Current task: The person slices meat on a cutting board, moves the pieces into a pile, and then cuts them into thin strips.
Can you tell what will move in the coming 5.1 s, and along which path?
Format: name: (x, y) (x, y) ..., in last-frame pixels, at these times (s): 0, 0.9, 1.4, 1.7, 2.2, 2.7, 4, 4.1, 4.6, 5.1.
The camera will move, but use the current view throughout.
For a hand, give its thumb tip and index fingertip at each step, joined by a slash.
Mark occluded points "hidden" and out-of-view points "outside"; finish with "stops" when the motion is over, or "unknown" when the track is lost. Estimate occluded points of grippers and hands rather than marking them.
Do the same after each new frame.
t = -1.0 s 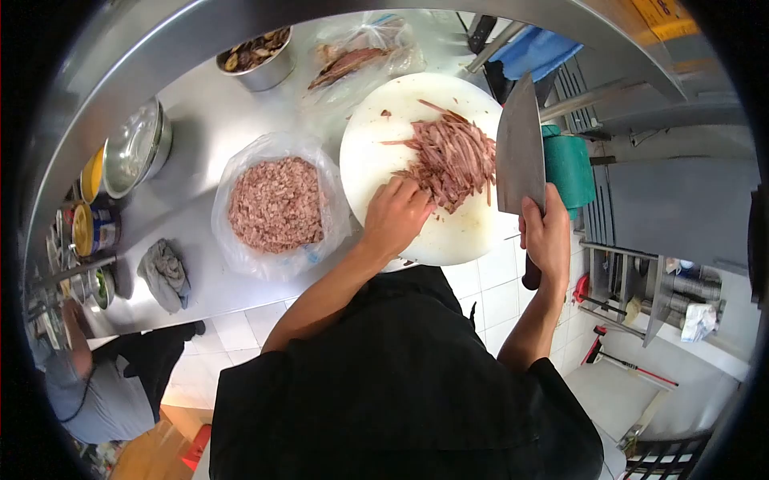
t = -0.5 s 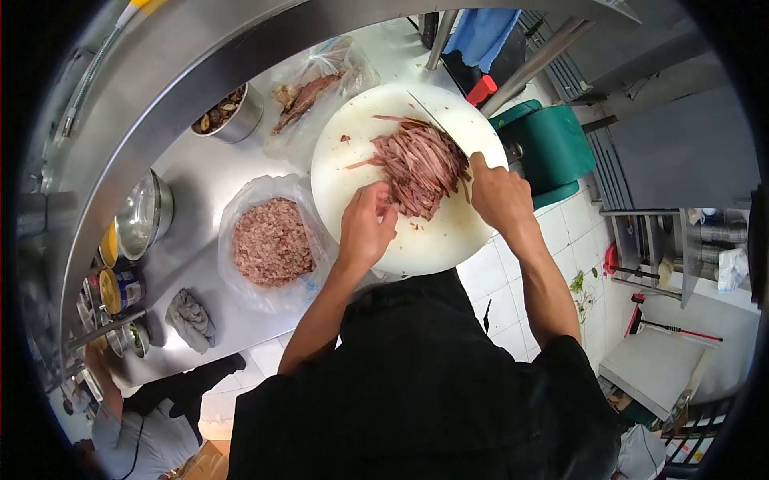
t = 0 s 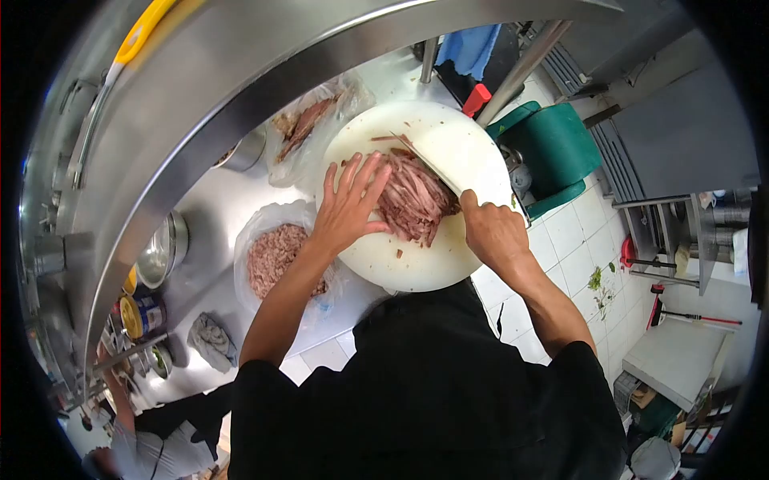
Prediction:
steel cleaver: (435, 170) (519, 204) (523, 201) (526, 200) (520, 195) (517, 190) (527, 204) (527, 205) (510, 194) (437, 211)
smaller bunch of meat strips: hidden (443, 179) (446, 171) (445, 167) (386, 121) (381, 127) (364, 138) stops
left hand: (386, 234)/(387, 168) (417, 185)/(447, 168) (422, 178)/(450, 152) (425, 178)/(450, 151) (383, 135)/(381, 107) (377, 151)/(368, 102) (433, 144)/(445, 128) (437, 142)/(447, 133) (360, 207)/(342, 187) (405, 211)/(369, 190)
right hand: (478, 213)/(479, 209) (535, 245)/(539, 242) (537, 243)/(541, 239) (539, 241)/(543, 238) (533, 237)/(537, 233) (532, 231)/(538, 232) (540, 246)/(545, 243) (539, 247)/(544, 243) (535, 242)/(536, 229) (469, 256)/(471, 247)

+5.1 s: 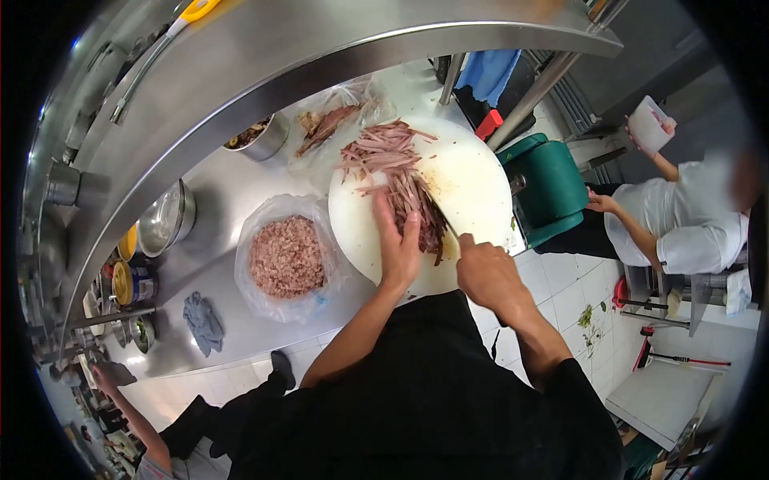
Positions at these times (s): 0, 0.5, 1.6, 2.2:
steel cleaver: (442, 216) (433, 223) (523, 229) (542, 233)
larger pile of meat strips: (417, 212) (427, 219) (431, 206) (444, 207)
left hand: (413, 211)/(382, 191) (424, 193)/(404, 174) (461, 189)/(406, 178) (462, 234)/(428, 190)
right hand: (468, 260)/(470, 254) (446, 283)/(451, 276) (558, 203)/(559, 199) (576, 221)/(580, 216)

